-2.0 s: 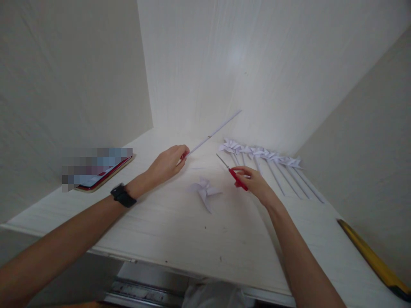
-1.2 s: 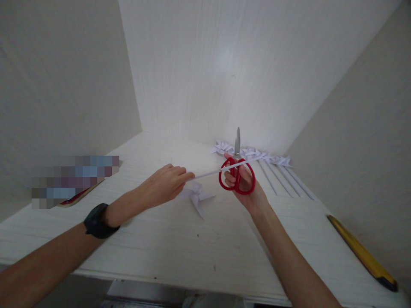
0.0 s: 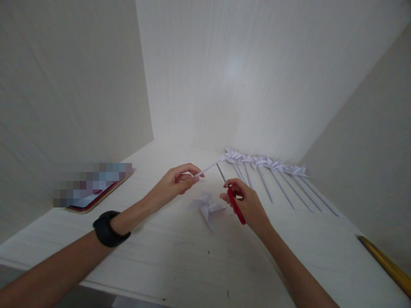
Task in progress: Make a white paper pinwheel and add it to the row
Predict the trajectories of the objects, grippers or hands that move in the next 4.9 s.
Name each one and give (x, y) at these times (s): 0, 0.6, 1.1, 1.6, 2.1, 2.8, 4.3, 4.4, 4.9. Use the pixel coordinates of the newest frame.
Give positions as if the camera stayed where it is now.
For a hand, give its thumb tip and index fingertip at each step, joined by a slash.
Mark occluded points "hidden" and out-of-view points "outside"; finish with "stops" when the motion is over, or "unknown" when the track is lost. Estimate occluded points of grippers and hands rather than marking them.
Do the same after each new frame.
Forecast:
white rolled paper stick: (193, 179) (183, 178) stops
left hand: (202, 177)/(203, 178) (198, 174)/(203, 166) (195, 172)/(198, 169) (197, 175)/(200, 174) (198, 175)/(201, 175) (194, 172)/(197, 171) (196, 175)/(200, 174) stops
right hand: (219, 194)/(226, 188) (219, 196)/(226, 187) (217, 197)/(222, 190) (214, 199)/(219, 193) stops

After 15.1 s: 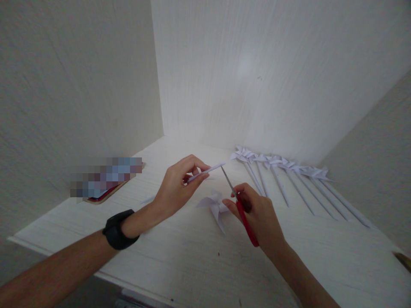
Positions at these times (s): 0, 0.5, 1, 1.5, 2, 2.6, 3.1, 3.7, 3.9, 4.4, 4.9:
red-handled scissors: (238, 200) (238, 202) (241, 201) (242, 198) (247, 196) (236, 204) (251, 205) stops
white rolled paper stick: (189, 180) (186, 177) (188, 177) (180, 170) (191, 182) (191, 184) (192, 186) (191, 191) (196, 197) (195, 201) (194, 200)
white paper pinwheel head: (216, 206) (216, 206) (216, 206) (216, 206) (216, 206) (216, 206) (215, 206) (240, 194) (238, 198) stops
left hand: (209, 173)/(208, 172) (206, 171)/(206, 170) (208, 172)/(206, 171) (199, 161)/(195, 160) (210, 176)/(215, 170) (210, 176)/(217, 171) (213, 181)/(216, 179) (217, 185)/(218, 184) (219, 199)/(223, 191) (209, 203)/(224, 193) (207, 202)/(222, 192)
right hand: (225, 198)/(234, 199) (224, 198)/(231, 199) (224, 196)/(231, 194) (230, 192)/(238, 191) (250, 200)/(248, 193) (236, 191)/(231, 191) (222, 204)/(220, 204) (242, 202)/(247, 208) (239, 205)/(246, 213) stops

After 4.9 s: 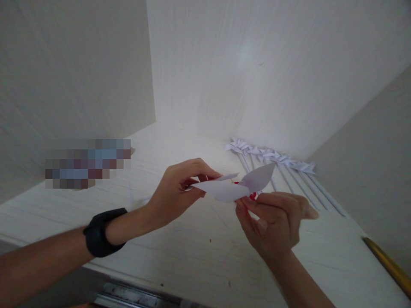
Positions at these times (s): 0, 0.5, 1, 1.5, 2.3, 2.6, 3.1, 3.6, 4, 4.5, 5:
white paper pinwheel head: (240, 187) (240, 187) (240, 187) (237, 187) (233, 189) (232, 189) (229, 194) (225, 191) (230, 189) stops
left hand: (203, 190)/(220, 180) (202, 190)/(220, 181) (204, 190)/(221, 184) (217, 184)/(222, 184) (214, 188)/(223, 186) (213, 188)/(222, 185) (209, 191)/(219, 195) (211, 185)/(218, 181) (216, 188)/(221, 189) (217, 189)/(218, 192) (219, 191)/(218, 194)
right hand: (238, 195)/(246, 203) (239, 195)/(245, 204) (238, 195)/(246, 204) (243, 192)/(246, 203) (238, 194)/(244, 201) (237, 192)/(244, 198) (241, 194)/(244, 203) (235, 189)/(237, 193) (233, 188)/(231, 190) (230, 186)/(230, 192) (228, 189)/(233, 194)

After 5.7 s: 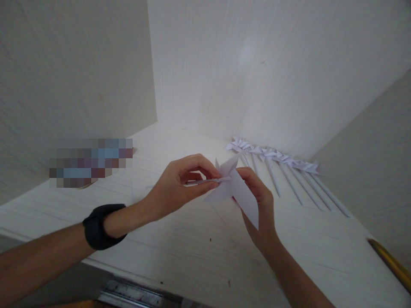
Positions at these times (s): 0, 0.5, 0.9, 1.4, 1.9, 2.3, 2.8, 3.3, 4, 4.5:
white rolled paper stick: (193, 182) (209, 168) (221, 200) (234, 185) (237, 189) (235, 188) (232, 188) (232, 188) (234, 190) (231, 191)
white paper pinwheel head: (231, 182) (235, 151) (261, 137) (253, 141) (271, 152) (273, 153) (267, 151) (268, 151) (254, 147) (244, 137)
left hand: (220, 185)/(219, 179) (229, 156)/(233, 151) (267, 143)/(260, 133) (242, 195)/(236, 166) (291, 181)/(290, 125) (306, 183)/(294, 143) (298, 172)/(283, 145) (312, 177)/(292, 148) (280, 200)/(264, 123) (238, 203)/(235, 196)
right hand: (227, 184)/(227, 180) (206, 196)/(206, 182) (215, 202)/(208, 215) (234, 197)/(224, 201) (234, 204)/(224, 205) (234, 205)/(223, 206) (232, 207)/(223, 208) (231, 208)/(222, 208) (232, 206)/(225, 207) (226, 203)/(222, 198)

